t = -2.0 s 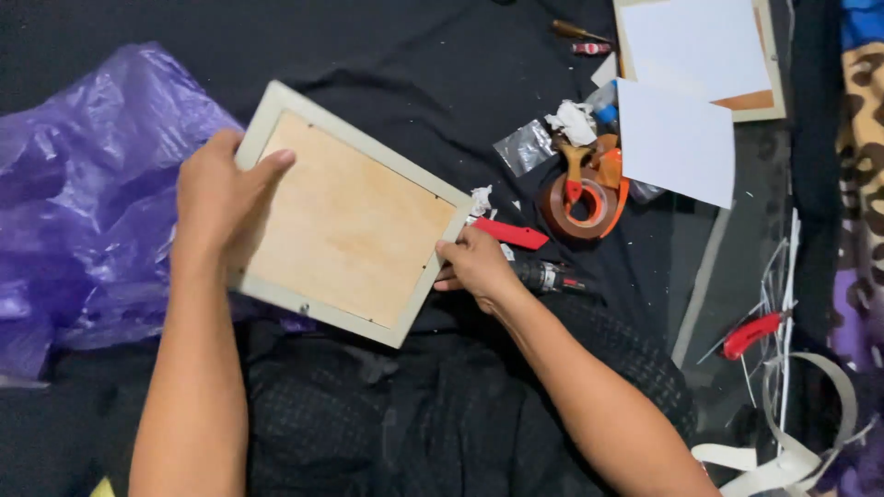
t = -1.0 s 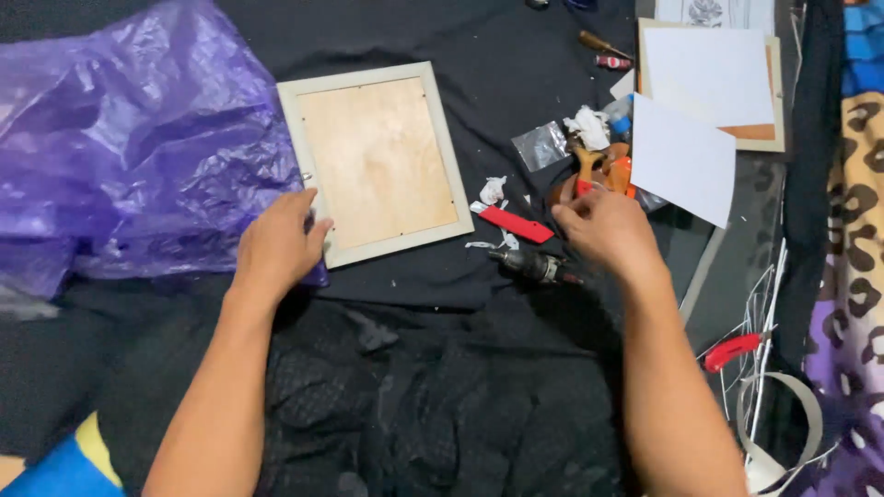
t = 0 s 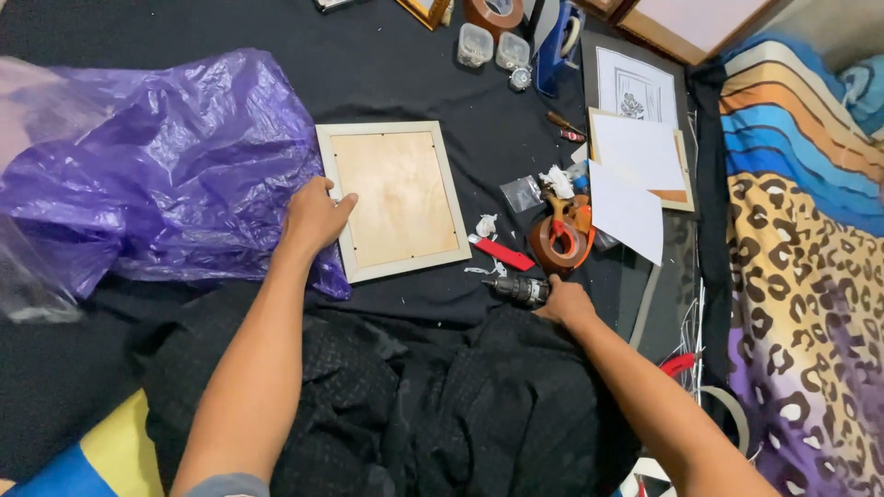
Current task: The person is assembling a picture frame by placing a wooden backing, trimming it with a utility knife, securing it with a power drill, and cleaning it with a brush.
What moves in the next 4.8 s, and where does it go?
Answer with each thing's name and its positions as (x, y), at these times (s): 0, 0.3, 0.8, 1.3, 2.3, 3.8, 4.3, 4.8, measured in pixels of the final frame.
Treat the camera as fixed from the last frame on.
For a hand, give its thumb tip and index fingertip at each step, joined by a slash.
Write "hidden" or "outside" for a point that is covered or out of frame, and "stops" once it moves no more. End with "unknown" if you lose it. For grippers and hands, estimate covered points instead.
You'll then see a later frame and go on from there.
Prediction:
black cordless drill: (528, 290) (541, 264) (422, 235) (398, 209) (406, 212) (318, 173) stops
left hand: (351, 199)/(329, 191) (412, 254)/(403, 244) (416, 193)/(435, 204) (407, 184)/(416, 190) (399, 179)/(418, 191) (321, 188)/(308, 184) (321, 188)/(313, 183) (321, 187)/(316, 181)
right hand: (531, 314)/(553, 284) (538, 288)/(570, 246) (463, 263)/(511, 197) (420, 269)/(419, 262) (421, 250)/(416, 242) (360, 197)/(373, 203) (355, 196)/(369, 199) (352, 195)/(365, 198)

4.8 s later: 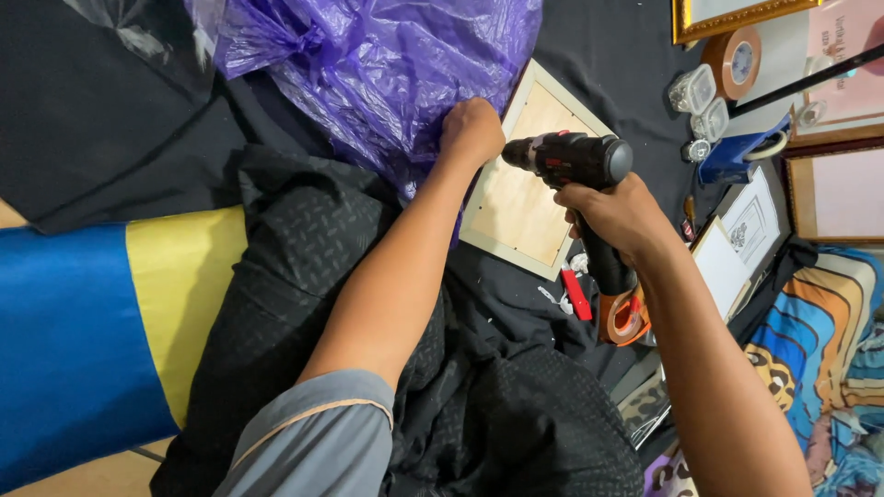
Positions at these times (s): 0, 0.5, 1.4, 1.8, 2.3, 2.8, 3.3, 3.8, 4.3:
black cordless drill: (577, 163) (575, 158) (553, 129) (556, 128) (592, 152) (651, 294) (642, 275) stops
left hand: (485, 138)/(479, 126) (484, 130)/(481, 128) (480, 154)/(474, 141) (478, 159)/(473, 140) (472, 153)/(462, 141) (474, 145)/(473, 139) (529, 183)/(521, 173) (532, 206)/(539, 194) (438, 227)/(466, 147)
right hand: (561, 197)/(566, 208) (562, 194)/(568, 207) (551, 173)/(557, 169) (550, 174)/(556, 167) (582, 196)/(584, 190) (620, 315)/(648, 304) (583, 285)/(620, 275) (664, 377)/(652, 387) (571, 444)/(573, 455)

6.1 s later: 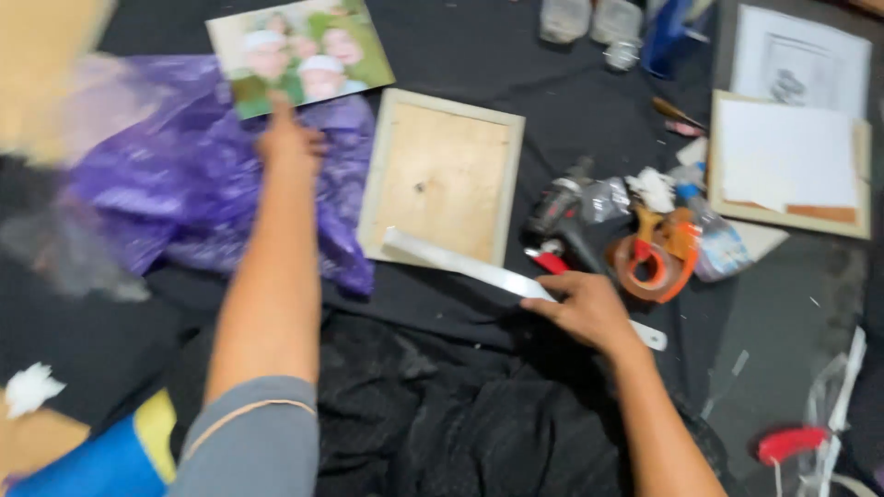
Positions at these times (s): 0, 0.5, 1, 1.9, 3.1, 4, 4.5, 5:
red utility knife: (548, 262) (548, 262) (548, 262) (548, 262) (548, 262) (548, 262) (548, 262) (524, 232)
steel ruler: (518, 284) (492, 287) (454, 273) (499, 278) (478, 270) (452, 264) stops
family photo with white back: (300, 55) (527, 107) (730, 153) (741, 162) stops
right hand: (531, 304)/(537, 285) (501, 302)/(502, 287) (517, 292)/(520, 285) (514, 296)/(514, 271) (528, 255)/(536, 233) (499, 285)/(501, 266) (500, 276)/(491, 258) (532, 245)/(534, 235)

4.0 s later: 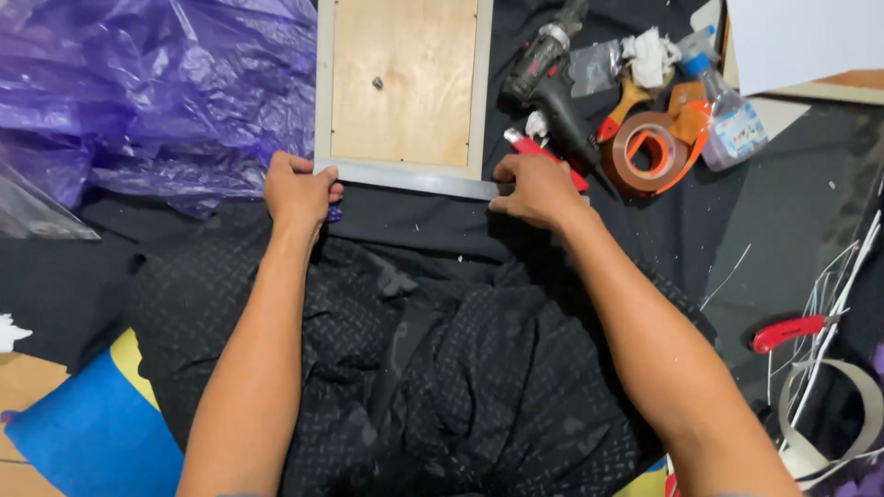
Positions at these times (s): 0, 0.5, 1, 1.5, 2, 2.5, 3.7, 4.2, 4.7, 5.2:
red utility knife: (532, 149) (532, 149) (522, 142) (505, 171) (506, 172) (525, 141) (476, 152) (516, 164) (515, 153) (517, 153)
steel ruler: (445, 185) (448, 175) (446, 183) (454, 181) (451, 181) (454, 182) (440, 180) (421, 180) stops
right hand: (498, 204)/(500, 183) (498, 194)/(488, 175) (532, 156)/(535, 145) (499, 202)/(510, 181) (505, 192)/(509, 170) (535, 151)/(525, 125) (486, 156)/(486, 150) (432, 164)/(422, 155) stops

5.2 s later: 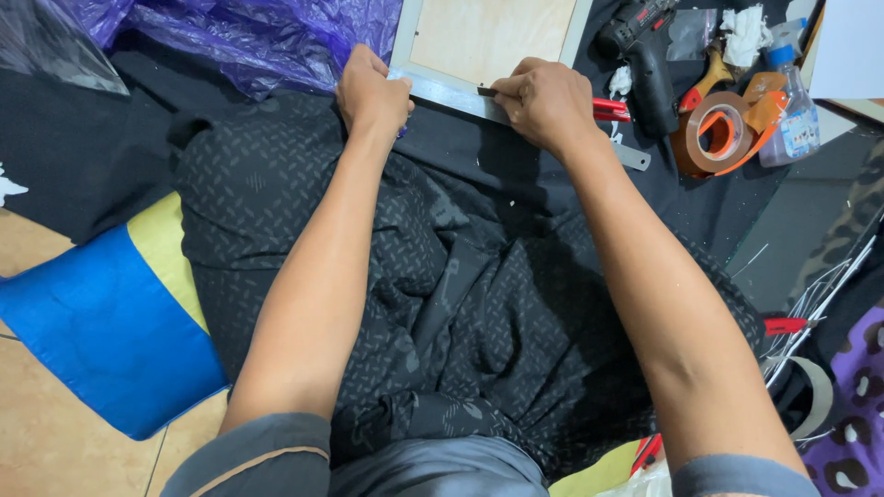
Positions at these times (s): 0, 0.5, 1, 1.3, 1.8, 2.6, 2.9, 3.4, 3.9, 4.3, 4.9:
red utility knife: (601, 108) (592, 114) (575, 126) (576, 144) (572, 114) (564, 58) (572, 66) stops
steel ruler: (495, 110) (495, 138) (585, 167) stops
small metal frame hanger: outside outside outside outside outside (488, 67) (495, 97) (498, 115) (483, 128) (478, 127) (470, 122)
left hand: (396, 80)/(383, 76) (409, 119)/(384, 117) (411, 58)/(372, 67) (399, 48)/(372, 59) (393, 37)/(383, 27) (415, 44)/(414, 38) (478, 94)/(482, 95) (501, 119)/(502, 112) (493, 125)/(492, 114) (493, 120)/(492, 113) (479, 118)/(479, 121)
right hand: (506, 94)/(497, 85) (499, 89)/(498, 85) (482, 104)/(488, 111) (483, 106)/(493, 113) (510, 13)/outside (461, 20)/(460, 17) (494, 106)/(494, 92) (519, 121)/(520, 111) (511, 118)/(510, 114) (503, 121)/(503, 119) (510, 118)/(510, 112)

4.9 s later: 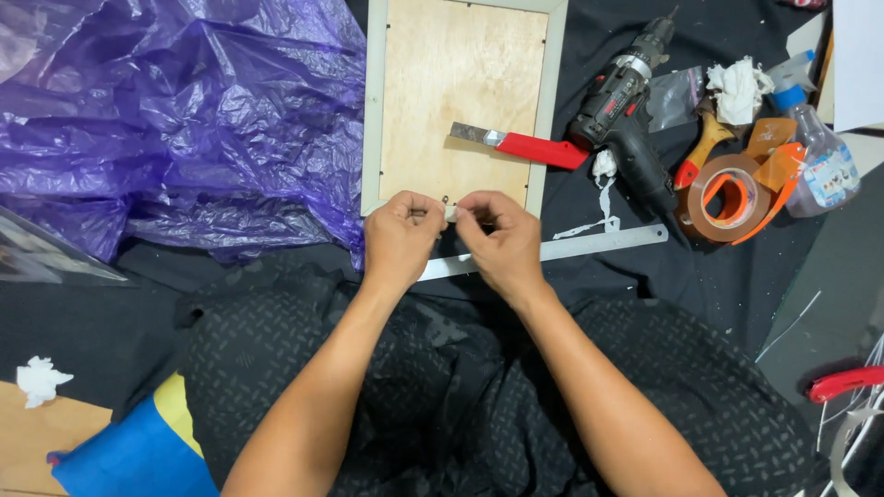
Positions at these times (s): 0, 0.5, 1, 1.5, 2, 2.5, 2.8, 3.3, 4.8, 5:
small metal frame hanger: (446, 202) (453, 217) (447, 216) (447, 215) (447, 212) (447, 214) (445, 218) (441, 217) (400, 180) (389, 187)
left hand: (439, 213)/(441, 213) (445, 222)/(451, 222) (448, 224)/(452, 220) (449, 221)/(452, 221) (449, 220)/(453, 222) (449, 220)/(454, 223) (450, 221)/(455, 222) (454, 220)/(457, 219) (404, 184)/(406, 185) (410, 188)/(400, 167)
right hand: (465, 210)/(464, 204) (468, 207)/(466, 200) (458, 207)/(459, 202) (457, 207)/(461, 204) (461, 205)/(463, 203) (481, 206)/(472, 194) (462, 210)/(455, 208) (463, 203)/(458, 205) (481, 180)/(477, 176) (471, 191)/(467, 188)

